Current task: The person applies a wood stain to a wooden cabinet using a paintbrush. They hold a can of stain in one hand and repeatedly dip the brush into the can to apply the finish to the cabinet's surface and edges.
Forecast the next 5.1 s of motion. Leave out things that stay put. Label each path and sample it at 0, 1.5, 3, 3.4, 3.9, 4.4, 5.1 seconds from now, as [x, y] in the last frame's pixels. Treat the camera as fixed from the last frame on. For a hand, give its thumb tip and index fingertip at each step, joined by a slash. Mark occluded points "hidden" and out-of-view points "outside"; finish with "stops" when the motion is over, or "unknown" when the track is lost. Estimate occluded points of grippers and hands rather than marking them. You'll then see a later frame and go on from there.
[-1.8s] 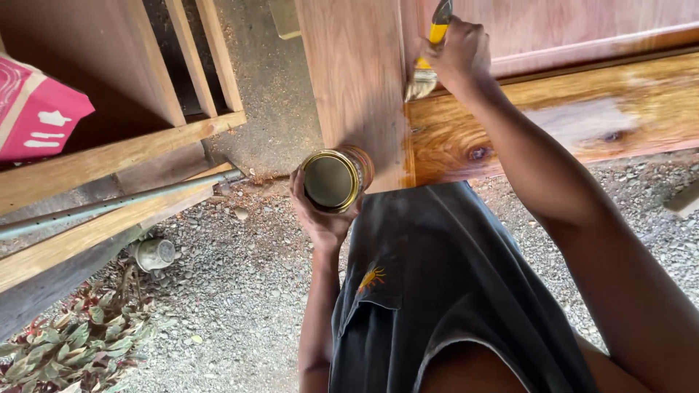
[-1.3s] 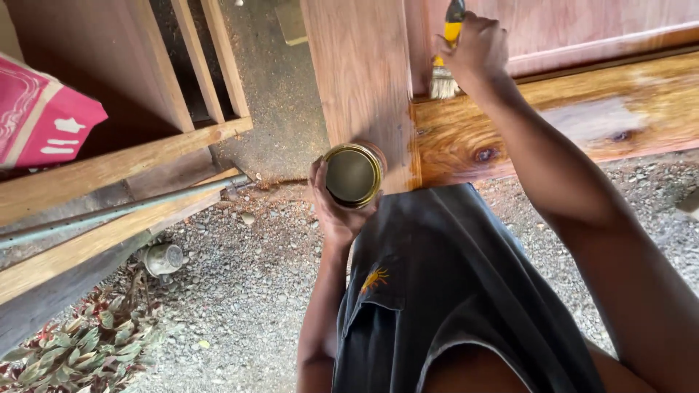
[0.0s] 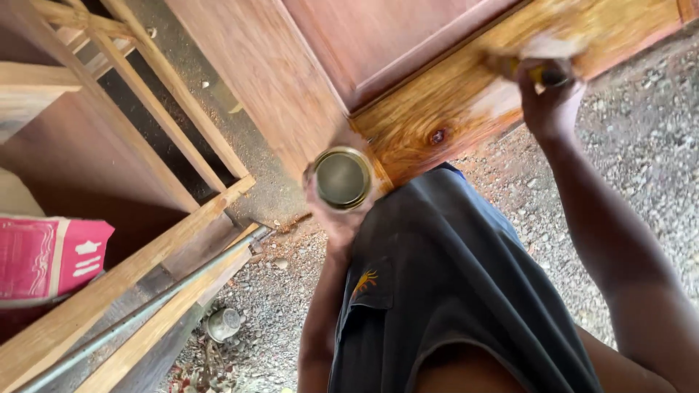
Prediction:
open can of wood stain: [342, 177] [370, 185] [368, 209] [372, 203] [381, 201] [402, 190] [456, 172]
yellow-handled paintbrush: [530, 72] [563, 101] [547, 128] [468, 167] [543, 102] [549, 125] [482, 178]
left hand: [348, 175]/[312, 165] [403, 199]/[339, 172] [392, 224]/[322, 216] [398, 223]/[325, 200] [408, 221]/[339, 196] [429, 207]/[371, 171] [465, 204]/[435, 144]
right hand: [538, 67]/[536, 65] [555, 106]/[565, 100] [546, 131]/[542, 138] [471, 168]/[470, 158] [529, 107]/[534, 107] [536, 131]/[546, 127] [467, 186]/[469, 171]

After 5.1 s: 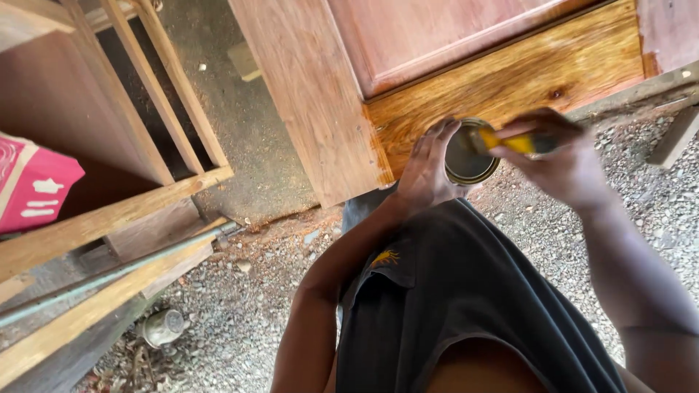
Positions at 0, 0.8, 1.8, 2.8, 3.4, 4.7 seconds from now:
open can of wood stain: [470, 152] [440, 130] [346, 192] [326, 196] [339, 180] [411, 153]
yellow-handled paintbrush: [509, 142] [530, 140] [404, 65] [427, 79] [419, 86] [480, 60]
left hand: [472, 187]/[457, 120] [453, 161]/[421, 107] [378, 197]/[313, 196] [362, 201]/[290, 192] [371, 195]/[299, 174] [436, 167]/[373, 140]
right hand: [493, 150]/[497, 135] [546, 155]/[528, 134] [421, 67]/[404, 59] [426, 98]/[412, 88] [429, 80]/[445, 84] [494, 60]/[506, 58]

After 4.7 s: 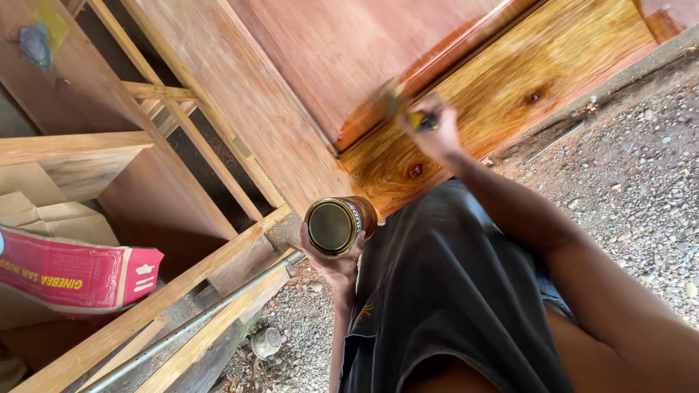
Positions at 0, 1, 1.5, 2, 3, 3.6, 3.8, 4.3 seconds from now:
open can of wood stain: [337, 225] [353, 217] [374, 204] [386, 196] [407, 194] [389, 214] [382, 211] [358, 220]
yellow-handled paintbrush: [406, 111] outside [554, 1] outside outside [422, 83] [397, 143] [342, 228]
left hand: [364, 231]/[301, 223] [379, 228]/[319, 219] [401, 210]/[340, 199] [412, 208]/[350, 199] [439, 208]/[373, 192] [418, 233]/[359, 205] [412, 230]/[352, 202] [385, 239]/[330, 208]
right hand: [420, 106]/[431, 102] outside outside outside outside [412, 84]/[421, 76] [394, 147]/[387, 137] [344, 237]/[336, 231]

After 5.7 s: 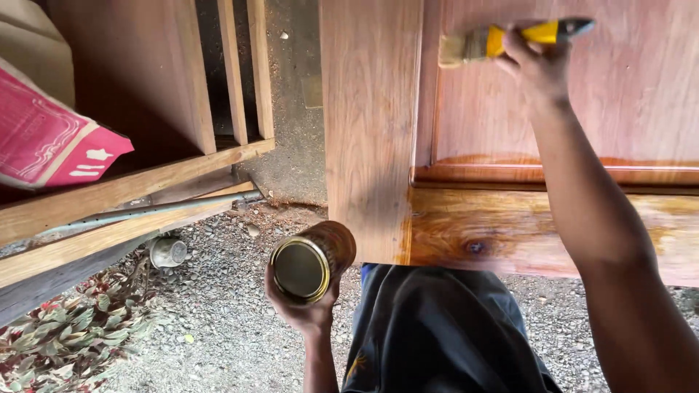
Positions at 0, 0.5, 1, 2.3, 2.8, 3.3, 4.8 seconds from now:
open can of wood stain: [311, 261] [316, 249] [338, 246] [336, 275] [327, 288] [315, 294] [313, 286]
yellow-handled paintbrush: [511, 39] [484, 11] outside [470, 133] [454, 140] [447, 157] hidden
left hand: [339, 279]/[270, 270] [338, 265]/[272, 266] [360, 264]/[292, 257] [360, 295]/[288, 285] [353, 305]/[282, 294] [341, 311]/[271, 302] [343, 294]/[274, 291]
right hand: [506, 41]/[518, 35] outside outside [475, 128]/[475, 125] [441, 147]/[452, 157] [440, 147]/[445, 151] unknown

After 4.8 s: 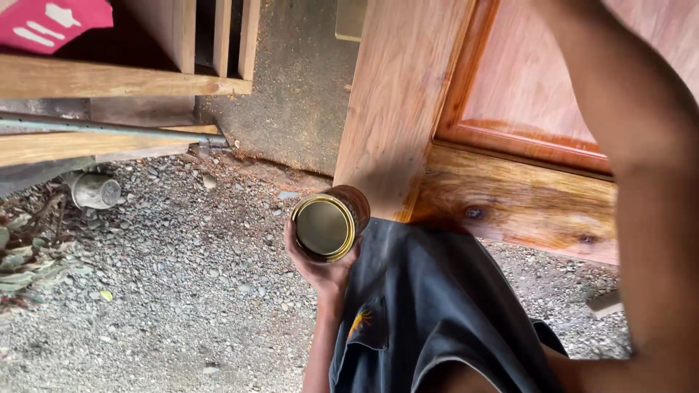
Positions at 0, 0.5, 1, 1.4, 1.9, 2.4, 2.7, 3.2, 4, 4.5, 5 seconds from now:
open can of wood stain: [330, 222] [336, 217] [344, 217] [350, 222] [358, 229] [413, 231] [438, 250] [414, 250] [412, 227] [266, 171] [244, 88]
yellow-handled paintbrush: hidden hidden hidden [501, 11] [510, 111] [521, 238] [446, 273] [476, 304] [495, 239] [405, 201] [368, 196]
left hand: [361, 234]/[287, 221] [367, 229]/[293, 215] [373, 231]/[300, 213] [379, 240]/[309, 215] [386, 252]/[323, 219] [424, 264]/[395, 205] [436, 277]/[426, 220] [419, 278]/[399, 220] [431, 255]/[389, 201] [285, 205]/[240, 140] [262, 131]/[219, 29]

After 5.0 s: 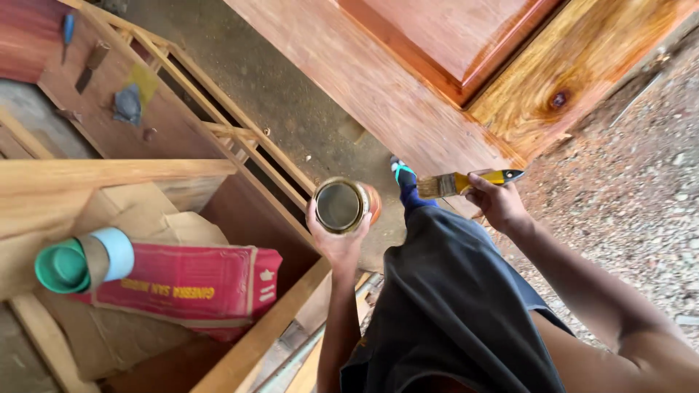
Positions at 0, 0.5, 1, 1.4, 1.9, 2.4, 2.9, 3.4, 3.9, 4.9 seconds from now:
open can of wood stain: [343, 205] [280, 82] outside outside outside outside outside outside outside outside
yellow-handled paintbrush: [467, 182] [410, 102] [358, 73] [304, 51] outside outside outside outside outside outside
left hand: [370, 214]/[313, 196] [303, 95]/[248, 71] [223, 3]/outside outside outside outside outside outside outside outside
right hand: [468, 175]/[469, 173] [417, 97]/[417, 98] [362, 70]/[366, 69] [307, 52]/[313, 51] outside outside outside outside outside outside

